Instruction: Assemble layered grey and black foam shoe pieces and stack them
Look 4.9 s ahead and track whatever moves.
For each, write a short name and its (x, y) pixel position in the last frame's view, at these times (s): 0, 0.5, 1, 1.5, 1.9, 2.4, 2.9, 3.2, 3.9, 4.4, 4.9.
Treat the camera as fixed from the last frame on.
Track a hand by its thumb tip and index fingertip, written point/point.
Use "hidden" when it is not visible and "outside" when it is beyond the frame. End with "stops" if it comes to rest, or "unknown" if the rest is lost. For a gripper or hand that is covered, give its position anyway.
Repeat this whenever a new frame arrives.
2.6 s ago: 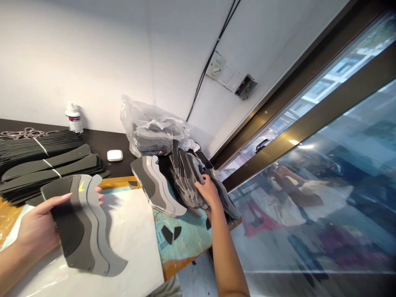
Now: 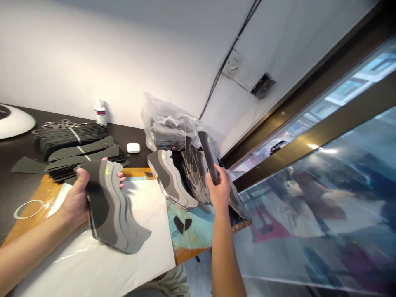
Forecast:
grey and black foam shoe piece: (209, 157) (109, 195) (117, 188) hidden hidden hidden hidden hidden hidden hidden hidden
grey and black foam shoe piece: hidden hidden hidden hidden hidden hidden hidden hidden (206, 169) (223, 168) (108, 193)
right hand: (204, 176)/(209, 166) (103, 238)/(116, 208) (126, 219)/(127, 201) (123, 228)/(126, 205) (108, 244)/(124, 210) (117, 241)/(126, 202) (113, 241)/(127, 198) (104, 249)/(122, 200) (199, 179)/(207, 171) (222, 174)/(220, 170) (115, 230)/(126, 195)

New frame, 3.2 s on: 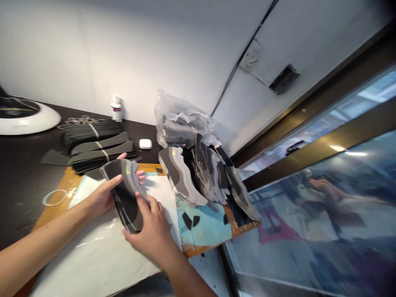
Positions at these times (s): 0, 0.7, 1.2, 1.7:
grey and black foam shoe piece: hidden (216, 168) (235, 168) (125, 187)
left hand: (125, 174)/(127, 157) (125, 168)/(121, 154) (117, 165)/(122, 154) (92, 166)/(129, 156)
right hand: (121, 238)/(137, 194) (209, 177)/(217, 170) (234, 175)/(232, 170) (131, 221)/(141, 190)

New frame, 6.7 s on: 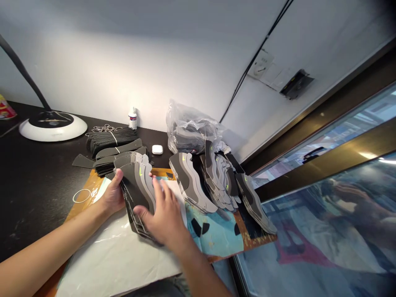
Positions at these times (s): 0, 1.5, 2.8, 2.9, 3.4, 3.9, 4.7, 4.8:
stack of grey and black foam shoe pieces: (139, 195) (140, 199) (127, 191) (135, 198) (135, 202) (129, 177) (129, 196) (130, 196)
right hand: (133, 205)/(153, 176) (137, 166)/(145, 151) (125, 229)/(138, 184) (130, 222)/(132, 193) (139, 228)/(145, 190) (135, 212)/(141, 182) (133, 180)/(138, 179) (125, 188)/(137, 182)

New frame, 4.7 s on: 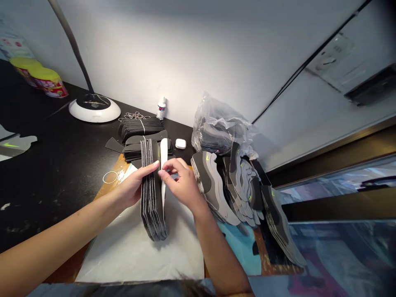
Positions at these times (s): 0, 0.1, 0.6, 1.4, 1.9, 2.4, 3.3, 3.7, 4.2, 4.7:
stack of grey and black foam shoe pieces: (153, 190) (153, 190) (152, 187) (151, 183) (151, 183) (150, 182) (151, 182) (150, 181) (151, 182) (145, 177)
right hand: (159, 174)/(163, 173) (151, 181)/(161, 176) (152, 180)/(154, 179) (144, 188)/(153, 181) (146, 185)/(151, 182) (149, 188)/(149, 182) (154, 184)/(151, 177) (145, 193)/(148, 181) (152, 192)/(151, 177) (132, 203)/(150, 165)

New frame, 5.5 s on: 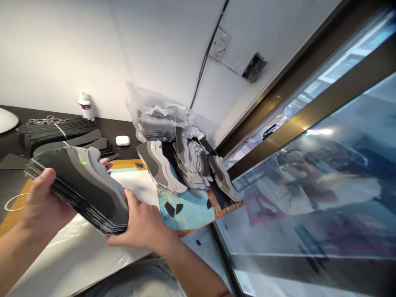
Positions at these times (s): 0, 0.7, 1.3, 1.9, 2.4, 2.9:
stack of grey and black foam shoe pieces: (87, 188) (99, 190) (139, 218) (225, 175) (224, 174) (220, 173)
left hand: (57, 162)/(92, 152) (74, 172)/(99, 154) (127, 194)/(146, 170) (182, 197)/(198, 196) (161, 197)/(178, 200) (126, 214)/(143, 216)
right hand: (104, 244)/(126, 188) (126, 234)/(135, 187) (158, 224)/(147, 213) (231, 170)/(230, 171) (227, 172)/(229, 171) (218, 179)/(228, 167)

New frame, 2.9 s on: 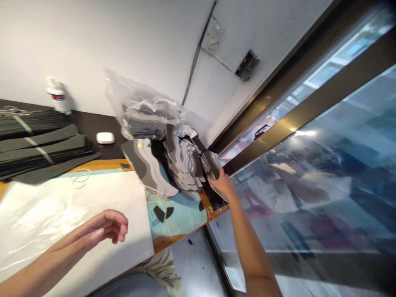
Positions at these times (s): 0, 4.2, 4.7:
stack of grey and black foam shoe pieces: (214, 173) (223, 183) (223, 183)
stack of grey and black foam shoe pieces: (148, 167) (151, 167) (132, 162)
left hand: (104, 226)/(127, 225) (153, 153)/(139, 151) (131, 147)/(127, 150)
right hand: (212, 179)/(222, 167) (164, 197)/(158, 172) (137, 191)/(148, 161)

